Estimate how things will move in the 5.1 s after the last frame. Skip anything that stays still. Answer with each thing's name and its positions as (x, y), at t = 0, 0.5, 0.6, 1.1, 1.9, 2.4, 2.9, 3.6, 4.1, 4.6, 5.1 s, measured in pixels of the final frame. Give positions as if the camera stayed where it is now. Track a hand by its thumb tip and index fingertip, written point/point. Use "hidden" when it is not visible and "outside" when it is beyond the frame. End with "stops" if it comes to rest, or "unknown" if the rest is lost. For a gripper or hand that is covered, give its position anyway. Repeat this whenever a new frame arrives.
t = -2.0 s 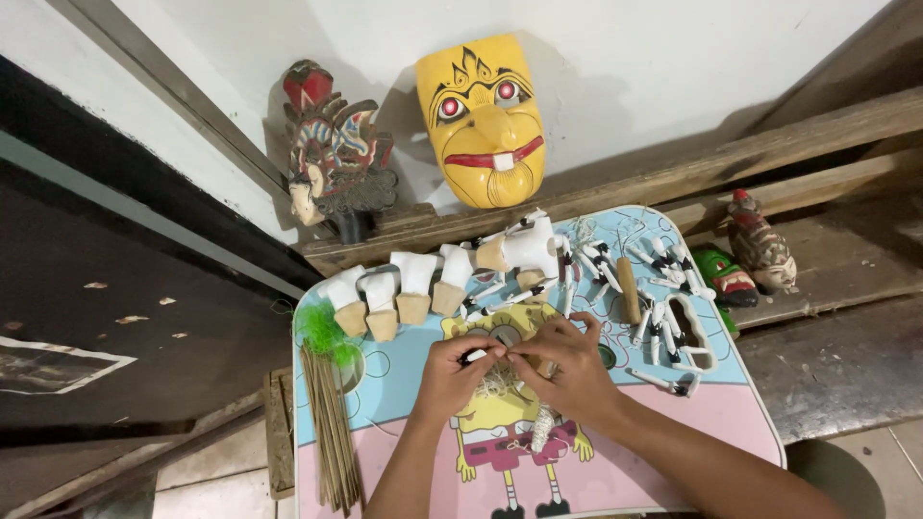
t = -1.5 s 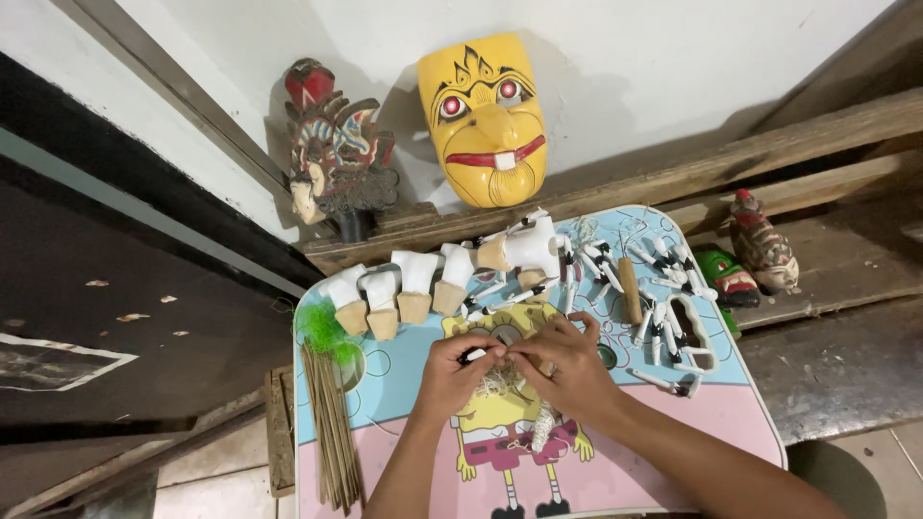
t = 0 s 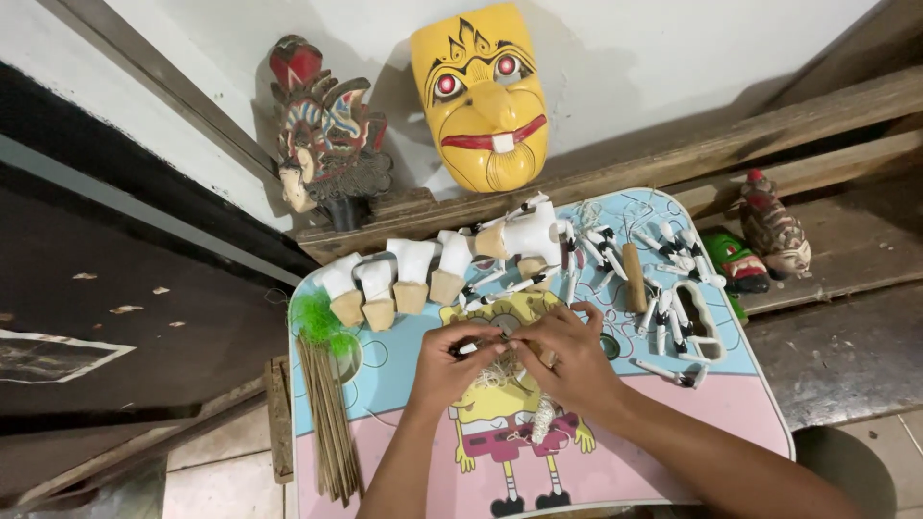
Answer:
white and black puppet arm piece: (467, 347) (465, 347) (465, 347) (468, 348) (497, 334) (501, 335) (502, 335) (505, 336) (507, 338) (504, 336) (512, 339)
left hand: (507, 348)/(503, 330) (506, 349)/(502, 341) (506, 350)/(502, 344) (502, 348)/(500, 341) (492, 334)/(503, 320) (499, 341)/(502, 322) (502, 339)/(505, 322) (504, 342)/(508, 327) (508, 343)/(512, 326) (507, 345)/(500, 317) (493, 337)/(490, 313)

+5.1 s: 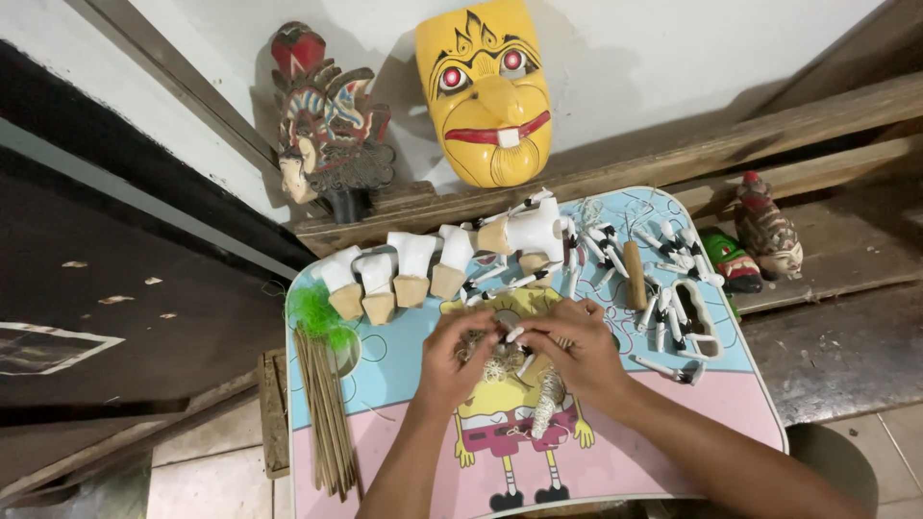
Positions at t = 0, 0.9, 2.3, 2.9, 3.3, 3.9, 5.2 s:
white and black puppet arm piece: (513, 334) (523, 318) (502, 336) (477, 333) (472, 332) stops
bundle of white string: (547, 404) (547, 404) (547, 404) (544, 397) (531, 372) (544, 307) (555, 383)
green-handled scissors: (609, 342) (609, 342) (609, 342) (609, 342) (609, 342) (609, 342) (586, 355)
left hand: (494, 333)/(492, 309) (507, 340)/(507, 338) (496, 335)/(499, 327) (474, 320)/(477, 319) (472, 315)/(475, 316) (461, 311)/(464, 311) (463, 312)/(466, 312)
right hand: (521, 339)/(521, 327) (539, 312)/(539, 298) (508, 336)/(506, 324) (559, 406)/(530, 382) (543, 386)/(531, 368) (549, 326)/(553, 311) (580, 360)/(590, 356)

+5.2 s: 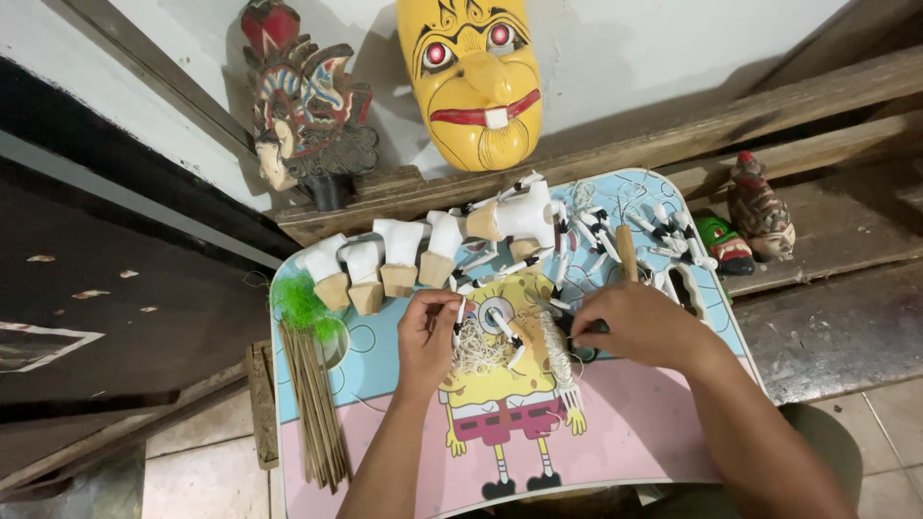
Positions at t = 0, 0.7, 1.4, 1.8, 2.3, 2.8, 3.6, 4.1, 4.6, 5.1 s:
white and black puppet arm piece: (460, 317) (461, 314) (457, 316) (457, 317) (458, 317) (457, 317) (466, 329) (472, 332) (471, 335) (456, 328)
single strand of white string: hidden hidden (567, 306) (535, 316) (509, 323) (502, 336) (490, 311) (493, 322) (493, 325) (513, 314)
left hand: (454, 298)/(457, 299) (456, 299)/(459, 299) (448, 297)/(452, 296) (450, 297)/(457, 297) (454, 298)/(460, 298) (453, 298)/(459, 299) (468, 307)/(472, 308) (476, 313)/(479, 314) (476, 314)/(479, 313) (454, 307)/(457, 306)
right hand: (574, 345)/(584, 341) (567, 322)/(570, 323) (559, 296)/(555, 263) (527, 320)/(524, 297) (511, 328)/(503, 318) (511, 339)/(501, 333) (506, 339)/(510, 338) (520, 353)/(522, 347) (511, 350)/(509, 340) (541, 326)/(532, 305)

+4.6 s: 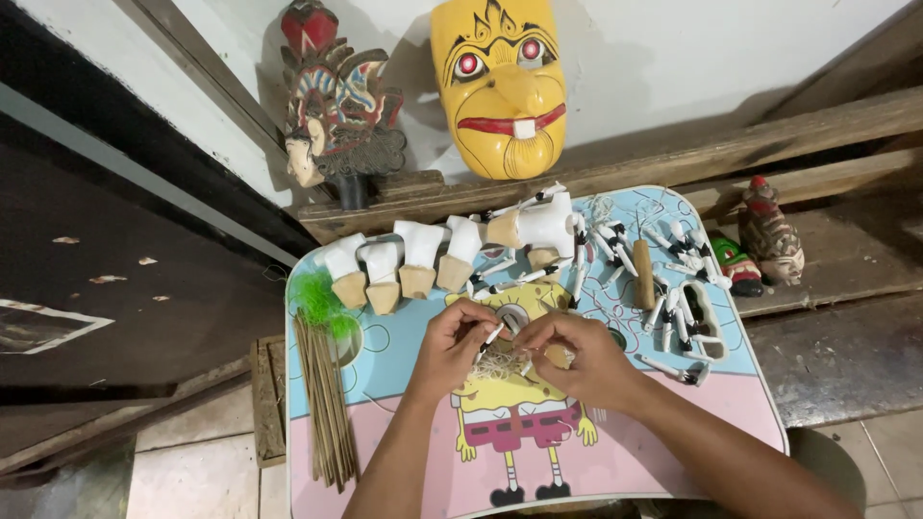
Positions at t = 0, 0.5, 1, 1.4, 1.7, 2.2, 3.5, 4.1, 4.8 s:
white and black puppet arm piece: (489, 340) (474, 333) (460, 330) (442, 324) (437, 324) (442, 327) (428, 329) (422, 326) (407, 325)
bundle of white string: (597, 380) (597, 380) (597, 380) (591, 383) (544, 348) (542, 344) (608, 395) stops
single strand of white string: (512, 332) (532, 322) (550, 314) (556, 321) hidden hidden (529, 334) (530, 339) (535, 327)
left hand: (496, 320)/(498, 320) (474, 312)/(476, 312) (452, 306)/(458, 310) (427, 298)/(432, 300) (418, 300)/(423, 299) (424, 300)/(430, 299) (408, 305)/(416, 295) (400, 301)/(406, 293) (382, 301)/(388, 295)
right hand: (529, 358)/(528, 347) (559, 335)/(551, 314) (566, 316)/(558, 308) (593, 320)/(588, 324) (597, 347)/(602, 351) (512, 363)/(524, 337) (552, 342)/(545, 337) (548, 360)/(545, 353) (570, 340)/(558, 340)

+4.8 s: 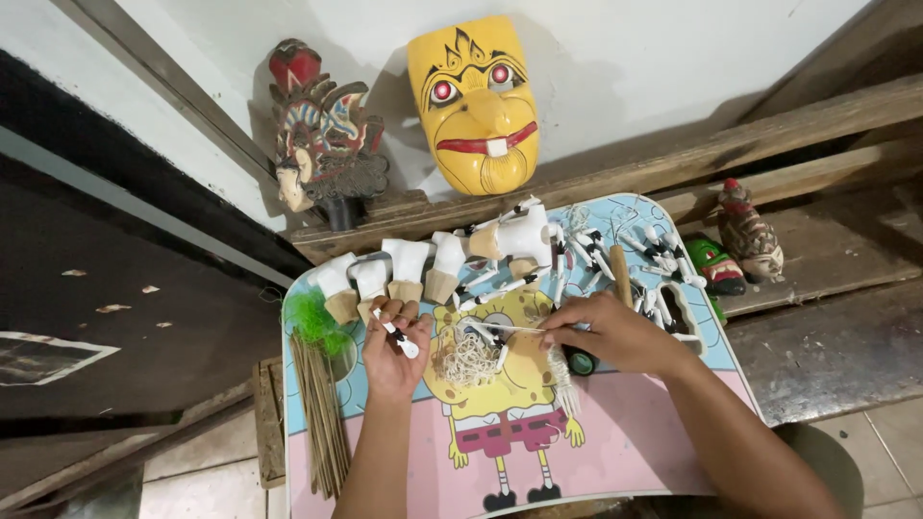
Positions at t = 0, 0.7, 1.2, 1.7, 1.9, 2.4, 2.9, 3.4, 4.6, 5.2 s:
white and black puppet arm piece: (397, 334) (393, 338) (388, 343) (396, 346) (399, 349) (400, 349) (390, 342) (384, 341) (476, 353) (505, 342)
bundle of white string: (560, 375) (560, 375) (560, 375) (527, 358) (527, 350) (534, 362) (541, 376) stops
green-handled scissors: (578, 356) (578, 356) (578, 356) (578, 356) (572, 338) (584, 330) stops
single strand of white string: (513, 329) (519, 339) (526, 333) hidden hidden hidden (502, 328) (512, 339) (491, 340) (481, 331)
left hand: (372, 313)/(377, 307) (380, 316)/(370, 309) (378, 321)/(367, 314) (385, 324)/(376, 316) (391, 327)/(381, 320) (398, 330)/(382, 328) (381, 320)/(370, 312) (373, 320)/(364, 309) (480, 340)/(481, 345) (453, 322)/(457, 329)
right hand: (547, 339)/(536, 340) (558, 345)/(546, 351) (561, 341)/(550, 346) (598, 379)/(591, 365) (552, 366)/(566, 345) (471, 395)/(474, 348) (523, 336)/(512, 329) (539, 349)/(531, 349) (493, 372)/(497, 339) (504, 349)/(505, 338)

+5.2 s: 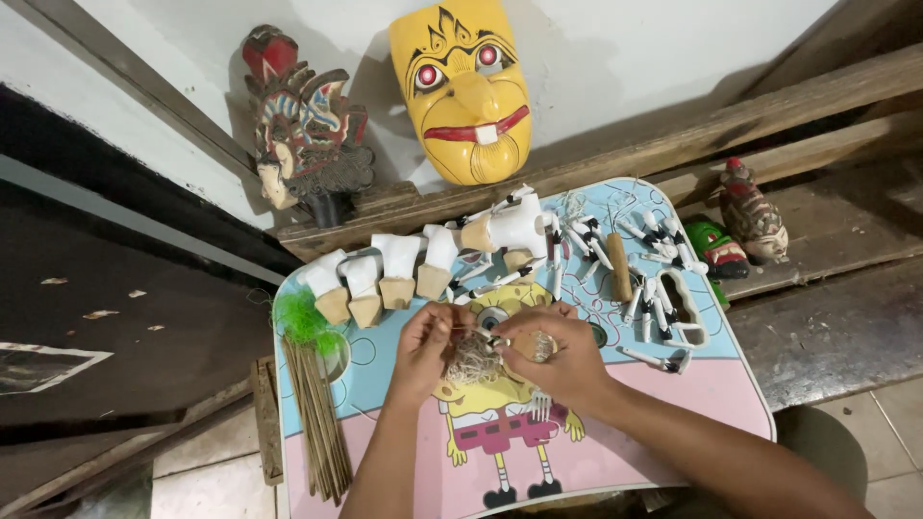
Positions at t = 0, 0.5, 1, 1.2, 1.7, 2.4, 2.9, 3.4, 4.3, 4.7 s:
white and black puppet arm piece: (498, 342) (505, 341) (501, 343) (500, 350) (497, 355) (503, 344) (539, 324) (543, 315) (479, 349) (482, 348)
single strand of white string: (473, 330) (479, 330) (506, 344) (506, 352) (500, 356) (466, 325) (467, 305) (474, 298) hidden hidden
left hand: (444, 321)/(450, 328) (435, 317)/(439, 318) (488, 350)/(492, 353) (489, 350)/(480, 363) (488, 354)/(457, 375) (444, 332)/(448, 356) (396, 323)/(403, 335) (373, 315)/(387, 319) (497, 357)/(488, 334) (494, 356)/(484, 341)
right hand: (497, 349)/(497, 338) (501, 351)/(500, 338) (498, 355)/(495, 336) (498, 356)/(492, 338) (493, 364)/(489, 347) (520, 324)/(513, 301) (533, 303)/(526, 283) (542, 293)/(540, 272) (496, 346)/(480, 336) (500, 346)/(508, 338)

